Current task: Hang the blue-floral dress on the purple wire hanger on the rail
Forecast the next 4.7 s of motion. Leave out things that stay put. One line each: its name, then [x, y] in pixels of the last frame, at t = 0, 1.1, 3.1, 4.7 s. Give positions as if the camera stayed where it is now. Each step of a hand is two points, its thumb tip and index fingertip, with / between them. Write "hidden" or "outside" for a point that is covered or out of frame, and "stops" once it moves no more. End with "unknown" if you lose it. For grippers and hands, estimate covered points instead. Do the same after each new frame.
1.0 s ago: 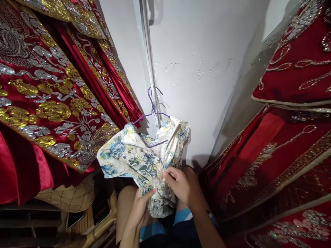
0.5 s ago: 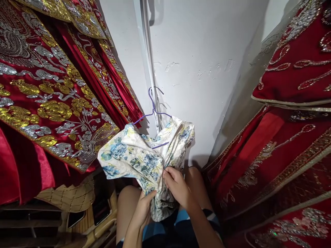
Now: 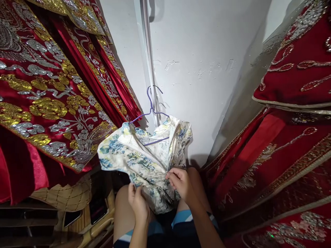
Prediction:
white dress with blue floral print: [150, 165] [155, 159] [172, 185] [159, 165]
left hand: [140, 184]/[138, 181] [164, 179]/[165, 181] [173, 181]/[175, 183] [127, 152]/[123, 158]
right hand: [167, 173]/[167, 181] [160, 153]/[164, 162] unknown

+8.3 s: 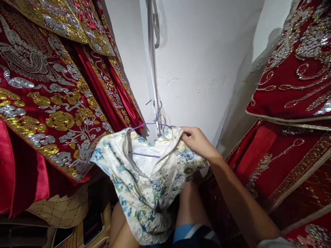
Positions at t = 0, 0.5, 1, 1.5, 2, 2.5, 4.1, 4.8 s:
white dress with blue floral print: [149, 179] [153, 172] [154, 175] [153, 168] [163, 154] [162, 162] [173, 165] [164, 204]
right hand: [179, 134]/[171, 130] [159, 174]/[155, 165] unknown

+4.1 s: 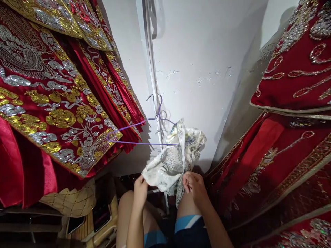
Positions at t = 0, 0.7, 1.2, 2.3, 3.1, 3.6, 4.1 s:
white dress with blue floral print: [175, 160] [165, 197] [166, 178] [156, 166] [166, 168] [174, 165] [168, 161]
left hand: [150, 174]/[149, 175] [167, 168]/[169, 172] [155, 193]/[151, 197] [133, 144]/[132, 146] [141, 136]/[145, 134] [142, 130]/[144, 131] [129, 141]/[128, 135]

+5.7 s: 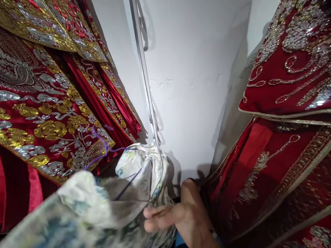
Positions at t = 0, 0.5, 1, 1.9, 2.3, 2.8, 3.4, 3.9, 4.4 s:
white dress with blue floral print: hidden hidden [149, 180] [157, 166] [154, 170] [153, 170] [159, 168] [172, 188] [170, 211]

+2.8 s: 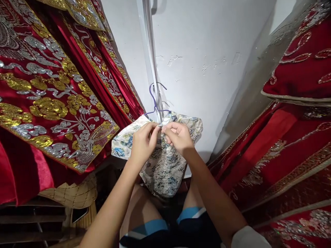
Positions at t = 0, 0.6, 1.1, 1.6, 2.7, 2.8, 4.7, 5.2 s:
white dress with blue floral print: [161, 155] [164, 153] [180, 172] [177, 193] [160, 166] [161, 165] [168, 146] [128, 197]
purple wire hanger: [156, 112] [156, 112] [156, 112] [156, 112] [156, 112] [156, 112] [142, 107] [117, 159]
left hand: [160, 129]/[162, 128] [119, 159]/[120, 151] [174, 168]/[176, 173] [171, 183]/[177, 184] [120, 156]/[125, 149] [122, 152]/[127, 146] [136, 122]/[129, 132] [138, 126]/[146, 142]
right hand: [161, 127]/[164, 133] [165, 168]/[169, 174] [183, 158]/[172, 165] [175, 183]/[176, 185] [183, 133]/[188, 138] [183, 134]/[188, 139] [220, 91]/[194, 100] [169, 146]/[166, 142]

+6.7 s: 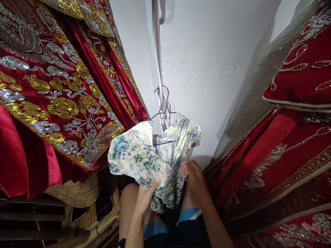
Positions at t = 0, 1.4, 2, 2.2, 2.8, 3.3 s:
white dress with blue floral print: [158, 162] [171, 156] [170, 151] [175, 154] [177, 192] [166, 172]
left hand: [159, 179]/[153, 167] [171, 125]/[173, 124] [131, 153]/[131, 147] [143, 160]/[144, 160] [177, 162]/[181, 160] [148, 174]/[143, 180]
right hand: [187, 163]/[184, 168] [171, 125]/[169, 132] [168, 163]/[167, 169] [181, 167]/[181, 174] [175, 186]/[172, 175] [175, 138]/[172, 137]

